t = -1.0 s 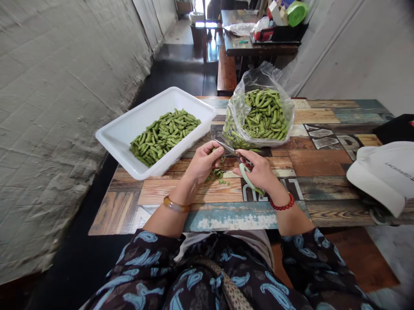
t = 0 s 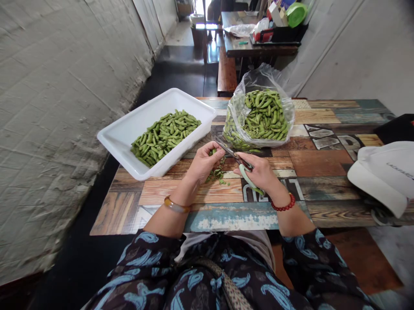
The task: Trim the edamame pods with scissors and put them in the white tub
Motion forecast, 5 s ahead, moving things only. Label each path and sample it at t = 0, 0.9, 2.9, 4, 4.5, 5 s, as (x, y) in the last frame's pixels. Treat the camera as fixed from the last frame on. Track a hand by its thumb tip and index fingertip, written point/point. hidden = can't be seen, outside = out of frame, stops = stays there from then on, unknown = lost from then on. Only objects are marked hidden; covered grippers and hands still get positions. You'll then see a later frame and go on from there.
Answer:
scissors with pale green handles: (238, 159) (238, 157) (303, 134) (276, 140) (265, 144) (259, 147)
handful of green edamame pods: hidden hidden (263, 128) (250, 161) (230, 163) (230, 163)
left hand: (227, 151)/(220, 152) (225, 149)/(218, 150) (267, 135)/(264, 138) (254, 164)/(257, 167) (235, 163)/(236, 165) (235, 160)/(233, 157)
right hand: (234, 170)/(234, 154) (233, 170)/(234, 153) (286, 140)/(290, 128) (265, 146)/(268, 131) (252, 151)/(257, 135) (249, 153)/(253, 138)

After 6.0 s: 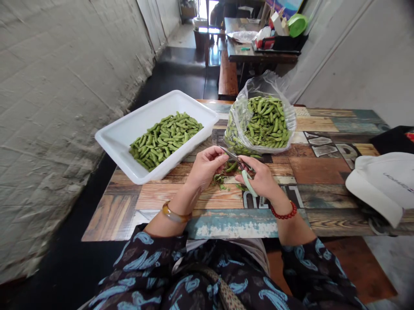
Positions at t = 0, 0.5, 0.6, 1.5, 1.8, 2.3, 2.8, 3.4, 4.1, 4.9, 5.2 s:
scissors with pale green handles: (241, 164) (240, 164) (240, 165) (240, 162) (241, 165) (242, 166) (240, 165) (240, 165) (241, 165) (248, 158) (244, 163)
left hand: (231, 156)/(226, 156) (232, 159)/(229, 157) (232, 159)/(230, 158) (226, 154)/(219, 153) (229, 156)/(221, 156) (229, 157)/(221, 155) (229, 155)/(220, 156) (229, 155)/(219, 157) (229, 155)/(220, 156) (234, 160)/(230, 164) (231, 155)/(224, 158)
right hand: (236, 176)/(235, 158) (235, 177)/(236, 158) (235, 177)/(236, 159) (235, 175)/(236, 158) (234, 176)/(236, 158) (236, 174)/(236, 159) (233, 177)/(235, 159) (235, 178)/(235, 161) (235, 178)/(234, 161) (241, 168)/(243, 152) (237, 176)/(237, 158)

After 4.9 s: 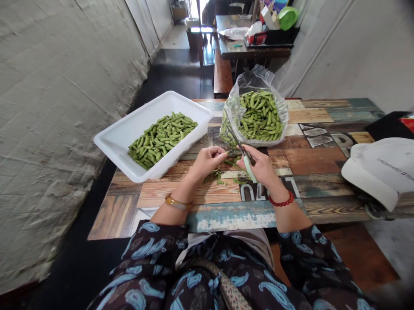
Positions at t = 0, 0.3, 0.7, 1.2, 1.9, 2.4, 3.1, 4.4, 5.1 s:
scissors with pale green handles: (243, 152) (239, 158) (236, 161) (240, 158) (237, 157) (237, 157) hidden (237, 158) (236, 160)
green edamame pod: (226, 153) (221, 149) (222, 152) (218, 150) (219, 148) (218, 148) (212, 157) hidden hidden
green edamame pod: hidden hidden hidden hidden hidden hidden hidden (220, 158) (211, 152)
left hand: (229, 156)/(226, 159) (224, 150)/(219, 154) (225, 151)/(218, 157) (219, 149)/(214, 149) (220, 148)/(216, 149) (220, 148)/(216, 147) (218, 149)/(216, 149) (225, 151)/(220, 152) (224, 151)/(221, 152)
right hand: (236, 162)/(238, 147) (233, 170)/(232, 153) (231, 172)/(230, 156) (233, 168)/(232, 152) stops

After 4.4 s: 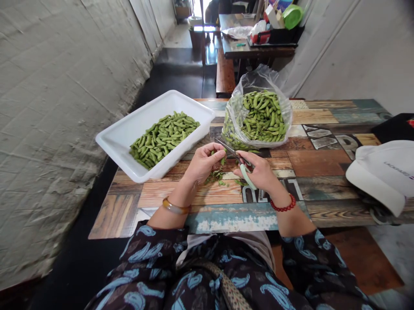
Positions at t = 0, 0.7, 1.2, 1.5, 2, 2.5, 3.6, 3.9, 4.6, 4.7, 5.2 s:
scissors with pale green handles: (239, 159) (238, 161) (237, 160) (240, 159) (239, 157) (240, 157) (250, 150) (255, 149) (259, 147) (258, 148) (246, 159)
green edamame pod: (222, 158) (213, 153) (213, 152) (220, 155) (218, 146) (219, 144) (207, 153) hidden hidden hidden hidden
green edamame pod: hidden hidden hidden hidden hidden hidden (241, 161) (241, 161) (233, 156) (232, 155) (224, 150)
left hand: (227, 152)/(223, 153) (226, 152)/(223, 152) (226, 151)/(220, 152) (222, 148)/(217, 148) (217, 148)/(211, 147) (218, 147)/(212, 146) (208, 143)/(205, 145) (192, 118)/(187, 117) (249, 161)/(247, 161) (245, 162)/(243, 163) (225, 153)/(226, 152)
right hand: (234, 170)/(233, 153) (233, 172)/(233, 156) (233, 172)/(232, 155) (234, 168)/(232, 155) (233, 169)/(233, 153) (234, 168)/(234, 152) (241, 159)/(241, 147) (246, 156)/(245, 144) (250, 153)/(248, 141) (249, 154)/(248, 141) (237, 167)/(237, 150)

